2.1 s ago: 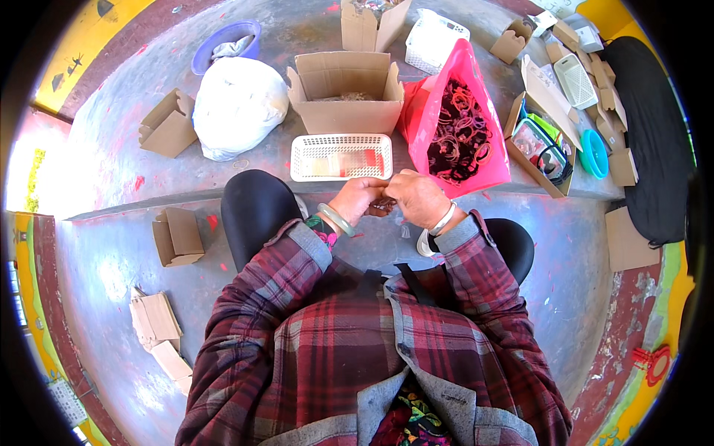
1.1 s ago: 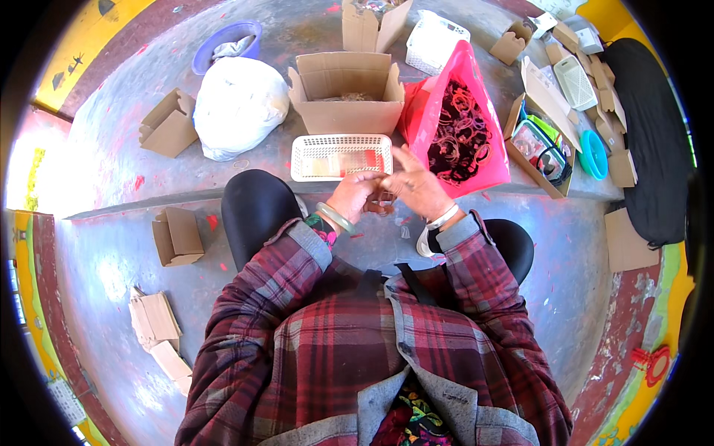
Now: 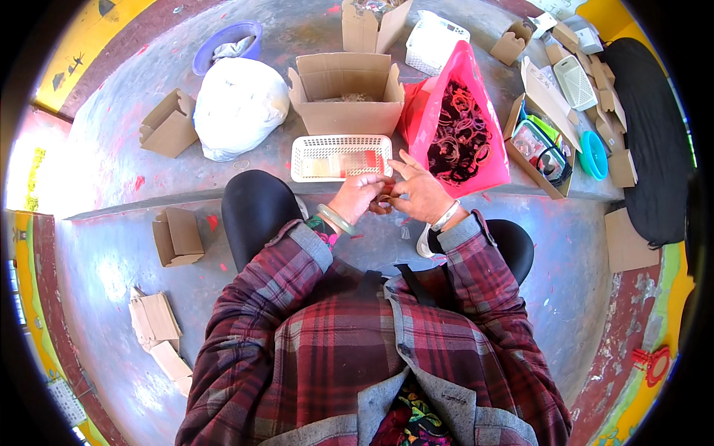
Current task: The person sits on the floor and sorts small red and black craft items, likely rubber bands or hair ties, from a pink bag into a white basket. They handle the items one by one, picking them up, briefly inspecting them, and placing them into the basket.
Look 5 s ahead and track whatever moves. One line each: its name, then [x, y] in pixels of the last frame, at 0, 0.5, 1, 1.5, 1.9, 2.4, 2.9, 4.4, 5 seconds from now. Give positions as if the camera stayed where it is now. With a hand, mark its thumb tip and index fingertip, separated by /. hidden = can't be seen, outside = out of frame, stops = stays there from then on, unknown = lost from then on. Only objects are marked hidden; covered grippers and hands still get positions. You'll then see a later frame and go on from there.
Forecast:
small clear packet of brown hair ties: [383, 198] [382, 200] [381, 201] [382, 204] [380, 194] [386, 188] [385, 186] [372, 174] [368, 176]
left hand: [382, 184]/[392, 183] [380, 179]/[391, 180] [383, 182]/[395, 184] [378, 180]/[390, 179] [371, 170]/[382, 166] [382, 178]/[389, 175] [374, 171]/[384, 175] [361, 164]/[368, 162] [366, 166]/[373, 164]
right hand: [393, 202]/[390, 194] [391, 197]/[383, 186] [390, 201]/[384, 192] [388, 198]/[382, 191] [390, 186]/[390, 184] [395, 174]/[392, 176] [393, 173]/[390, 174] [382, 187]/[383, 191] [383, 199]/[380, 200]

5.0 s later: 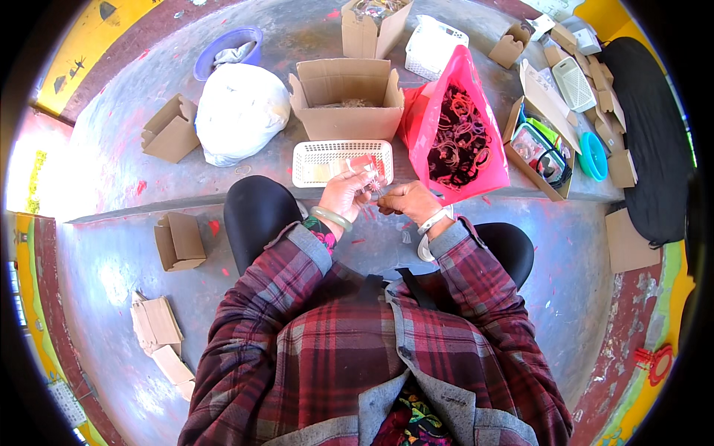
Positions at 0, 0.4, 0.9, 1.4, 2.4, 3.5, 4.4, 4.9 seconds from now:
small clear packet of brown hair ties: [369, 181] [367, 179] [364, 176] [385, 191] [380, 186] [382, 187] [382, 193] [382, 197]
left hand: [367, 171]/[374, 169] [358, 163]/[364, 160] [353, 160]/[362, 161] [379, 175]/[390, 178] [369, 172]/[376, 170] [375, 175]/[384, 174] [382, 188]/[388, 185] [386, 199]/[387, 190]
right hand: [384, 203]/[381, 205] [385, 202]/[384, 204] [393, 206]/[394, 203] [394, 179]/[392, 175] [393, 176]/[391, 177] [401, 171]/[396, 178] [389, 188]/[390, 184] [388, 193]/[392, 193]

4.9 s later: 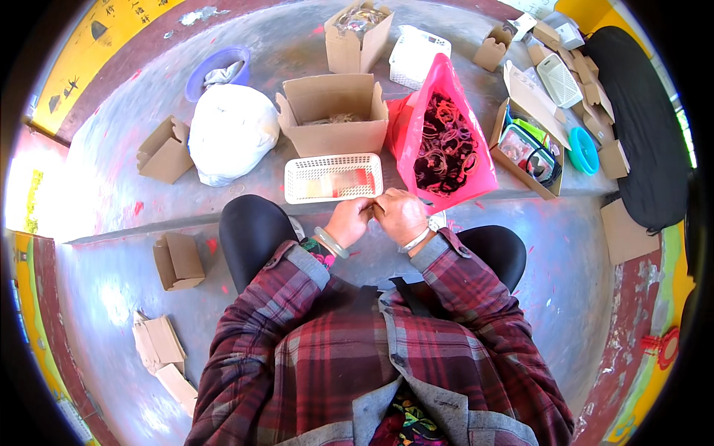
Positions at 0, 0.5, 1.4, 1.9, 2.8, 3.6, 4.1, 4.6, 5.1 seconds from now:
right hand: [377, 205]/[381, 204] [378, 205]/[381, 206] [376, 209]/[384, 210] [378, 206]/[382, 209] [380, 207]/[382, 205] [378, 206]/[383, 208] [381, 202]/[383, 199] [381, 200]/[384, 197] [410, 194]/[409, 195]

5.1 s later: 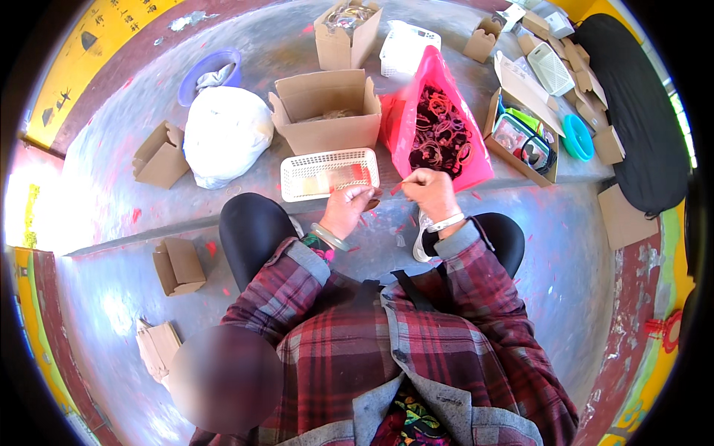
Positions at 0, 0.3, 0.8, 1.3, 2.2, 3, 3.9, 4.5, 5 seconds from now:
small clear packet of brown hair ties: [369, 200] [361, 200] [363, 208] [364, 211] [364, 208] [366, 204] [381, 209] stops
thin red adhesive backing strip: [396, 187] [513, 182] [517, 270] hidden hidden hidden hidden hidden hidden
right hand: [405, 185]/[404, 187] [525, 184]/[522, 183] [522, 269]/[525, 272] [535, 274]/[526, 279] [536, 275]/[525, 284] [390, 191]/[390, 185] [390, 194]/[388, 195] [386, 199]/[385, 198] [389, 199]/[385, 189]

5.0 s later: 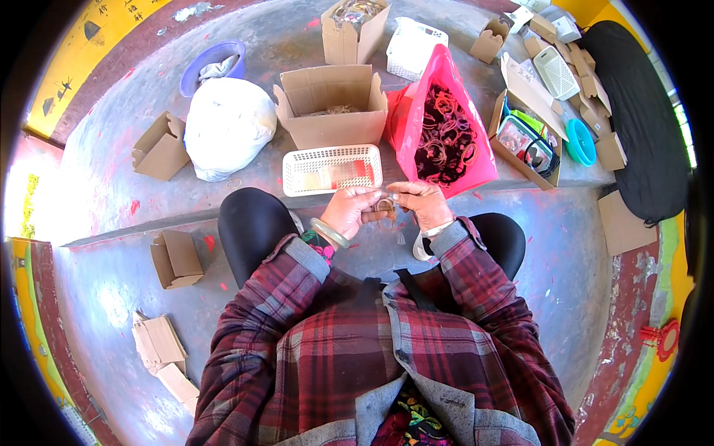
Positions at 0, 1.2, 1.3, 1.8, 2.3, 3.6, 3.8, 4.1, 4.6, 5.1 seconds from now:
small clear packet of brown hair ties: [384, 206] [379, 202] [382, 205] [386, 205] [384, 209] [385, 204] [383, 203] [384, 217] [381, 215] [361, 204]
left hand: [375, 192]/[384, 192] [371, 187]/[381, 187] [375, 190]/[384, 190] [378, 190]/[387, 189] [381, 196]/[387, 197] [376, 191]/[381, 196] [375, 191]/[381, 197] [384, 211]/[381, 216] [376, 206]/[375, 212] [357, 188]/[360, 193]
right hand: [394, 197]/[390, 187] [393, 191]/[391, 184] [391, 196]/[390, 190] [394, 195]/[393, 193] [393, 197]/[392, 196] [399, 189]/[392, 192] [402, 184]/[397, 187] [390, 216]/[391, 216] [393, 213]/[395, 213] [407, 201]/[413, 201]

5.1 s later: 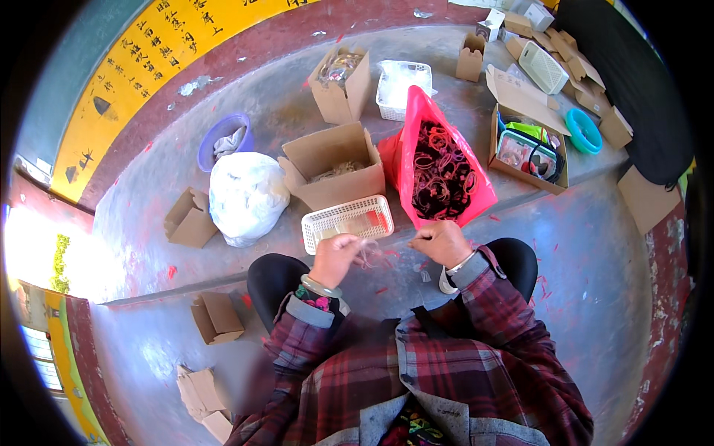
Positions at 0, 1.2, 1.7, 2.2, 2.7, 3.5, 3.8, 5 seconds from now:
empty clear bag with red strip: hidden hidden hidden hidden hidden [362, 223] [361, 224] [396, 235]
left hand: [363, 242]/[367, 245] [337, 226]/[338, 225] [357, 227]/[357, 224] [358, 230]/[356, 227] [360, 231]/[360, 231] [355, 230]/[354, 230] [356, 232]/[355, 234] [389, 241]/[396, 238]
right hand: [410, 245]/[416, 244] [411, 277]/[419, 272] [408, 288]/[415, 281] [408, 287]/[413, 283] [411, 286]/[414, 284] [407, 290]/[412, 285] [406, 290]/[412, 284] [404, 241]/[403, 240]

